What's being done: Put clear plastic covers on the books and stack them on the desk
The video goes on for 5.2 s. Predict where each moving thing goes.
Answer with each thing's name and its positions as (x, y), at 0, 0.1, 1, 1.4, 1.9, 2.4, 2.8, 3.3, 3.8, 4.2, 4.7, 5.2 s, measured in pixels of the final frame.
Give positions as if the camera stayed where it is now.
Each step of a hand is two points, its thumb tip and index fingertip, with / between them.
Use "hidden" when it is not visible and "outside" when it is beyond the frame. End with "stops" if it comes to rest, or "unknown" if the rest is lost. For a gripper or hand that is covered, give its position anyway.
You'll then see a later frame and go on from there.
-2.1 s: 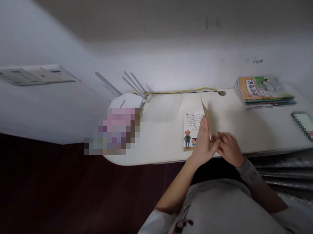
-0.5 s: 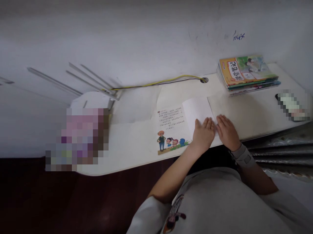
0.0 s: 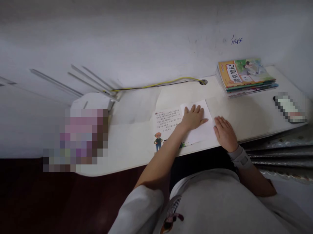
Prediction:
yellow picture book: (182, 125) (182, 126) (184, 128) (185, 128) (185, 128) (186, 129) (185, 129) (186, 129) (186, 128) (186, 128) (188, 128) (189, 128)
clear plastic book cover: (196, 122) (196, 123) (195, 124) (196, 124) (196, 123) (196, 124) (196, 125) (197, 125) (191, 126) stops
left hand: (207, 119)/(203, 108) (207, 119)/(203, 109) (209, 115)/(206, 108) (208, 115)/(207, 107) (208, 114)/(206, 105) (204, 112)/(204, 103) (201, 105)/(201, 106) (200, 102)/(200, 95) (201, 139)/(195, 121) (201, 140)/(197, 122) (205, 138)/(201, 121) (216, 138)/(210, 119)
right hand: (215, 127)/(214, 118) (214, 128)/(212, 119) (206, 118)/(210, 109) (204, 119)/(207, 109) (204, 114)/(207, 104) (205, 113)/(206, 104) (206, 112)/(207, 103) (206, 111)/(207, 103) (212, 131)/(211, 114) stops

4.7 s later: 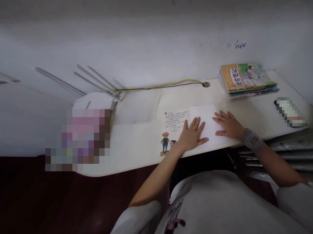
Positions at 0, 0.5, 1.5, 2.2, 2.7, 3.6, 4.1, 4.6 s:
yellow picture book: (191, 129) (192, 130) (194, 128) (194, 128) (195, 127) (197, 126) (198, 128) (200, 129)
left hand: (208, 139)/(204, 123) (219, 140)/(213, 121) (170, 129)/(161, 119) (169, 130)/(169, 121) (166, 126)/(171, 123) unknown

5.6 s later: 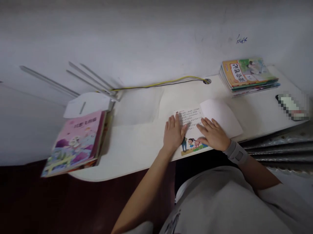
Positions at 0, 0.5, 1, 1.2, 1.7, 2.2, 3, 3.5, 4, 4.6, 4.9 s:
yellow picture book: (204, 125) (203, 126) (203, 127) (203, 126) (205, 127) (206, 125) (208, 124) (209, 125) (210, 125) (227, 121) (226, 121)
clear plastic book cover: (201, 126) (201, 126) (202, 127) (202, 126) (204, 126) (205, 125) (206, 125) (208, 126) (205, 133) (205, 133) (199, 128)
left hand: (186, 125)/(176, 115) (184, 125)/(175, 118) (184, 125)/(176, 117) (184, 126)/(176, 117) (185, 125)/(177, 117) (187, 126)/(179, 118) (187, 125)/(178, 117) (188, 126)/(180, 118) (188, 130)/(186, 124) (226, 127)/(225, 121) (213, 132)/(208, 123)
right hand: (197, 141)/(196, 126) (204, 131)/(206, 117) (207, 128)/(210, 116) (209, 127)/(210, 115) (212, 126)/(213, 115) (214, 125)/(215, 114) (209, 117)/(205, 109) (211, 118)/(207, 109) (204, 134)/(203, 123) (246, 110)/(224, 111) (239, 121)/(239, 111)

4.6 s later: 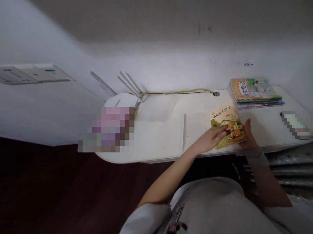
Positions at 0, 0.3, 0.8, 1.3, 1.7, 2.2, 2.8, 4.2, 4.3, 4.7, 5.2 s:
yellow picture book: (228, 127) (229, 130) (228, 131) (221, 129) (220, 128) (218, 129) (220, 130) stops
clear plastic book cover: (203, 132) (203, 130) (203, 131) (200, 132) (194, 132) (193, 132) (194, 133) stops
left hand: (225, 132)/(227, 127) (215, 138)/(212, 129) (217, 139)/(213, 130) (203, 138)/(203, 125) (199, 133)/(199, 125) (201, 136)/(197, 124) (203, 136)/(196, 124) stops
right hand: (245, 119)/(227, 120) (240, 130)/(242, 122) (242, 127)/(241, 121) (202, 129)/(200, 113) (203, 134)/(199, 124) (201, 132)/(195, 124) (204, 119)/(207, 114) (202, 115)/(203, 107) (205, 118)/(205, 107) (208, 128)/(208, 115) (206, 128)/(206, 117)

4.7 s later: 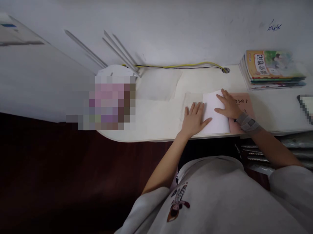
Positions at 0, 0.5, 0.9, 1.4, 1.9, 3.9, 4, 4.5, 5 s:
yellow picture book: (228, 114) (227, 114) (227, 114) (225, 113) (224, 113) (222, 116) (224, 114) (223, 114) (221, 116)
clear plastic book cover: (201, 115) (201, 115) (202, 115) (201, 113) (201, 113) (222, 107) (223, 108) (223, 109) (221, 114)
right hand: (215, 110)/(215, 95) (213, 110)/(214, 97) (214, 103)/(214, 93) (218, 103)/(216, 92) (215, 108)/(215, 94) (251, 107)/(238, 110) (264, 105)/(244, 111) (247, 109)/(242, 110) (239, 119)/(234, 114)

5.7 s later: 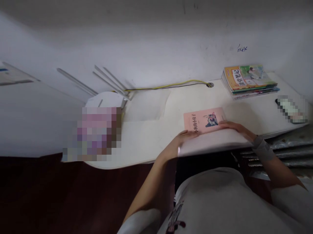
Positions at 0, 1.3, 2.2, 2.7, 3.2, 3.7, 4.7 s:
yellow picture book: (208, 131) (209, 123) (208, 124) (207, 123) stops
clear plastic book cover: (208, 135) (208, 122) (208, 122) (207, 121) stops
right hand: (229, 135)/(220, 127) (225, 116)/(225, 120) (210, 115)/(208, 109) (224, 110)/(226, 110) (222, 106)/(220, 105) (221, 104)/(218, 103) (211, 116)/(211, 108)

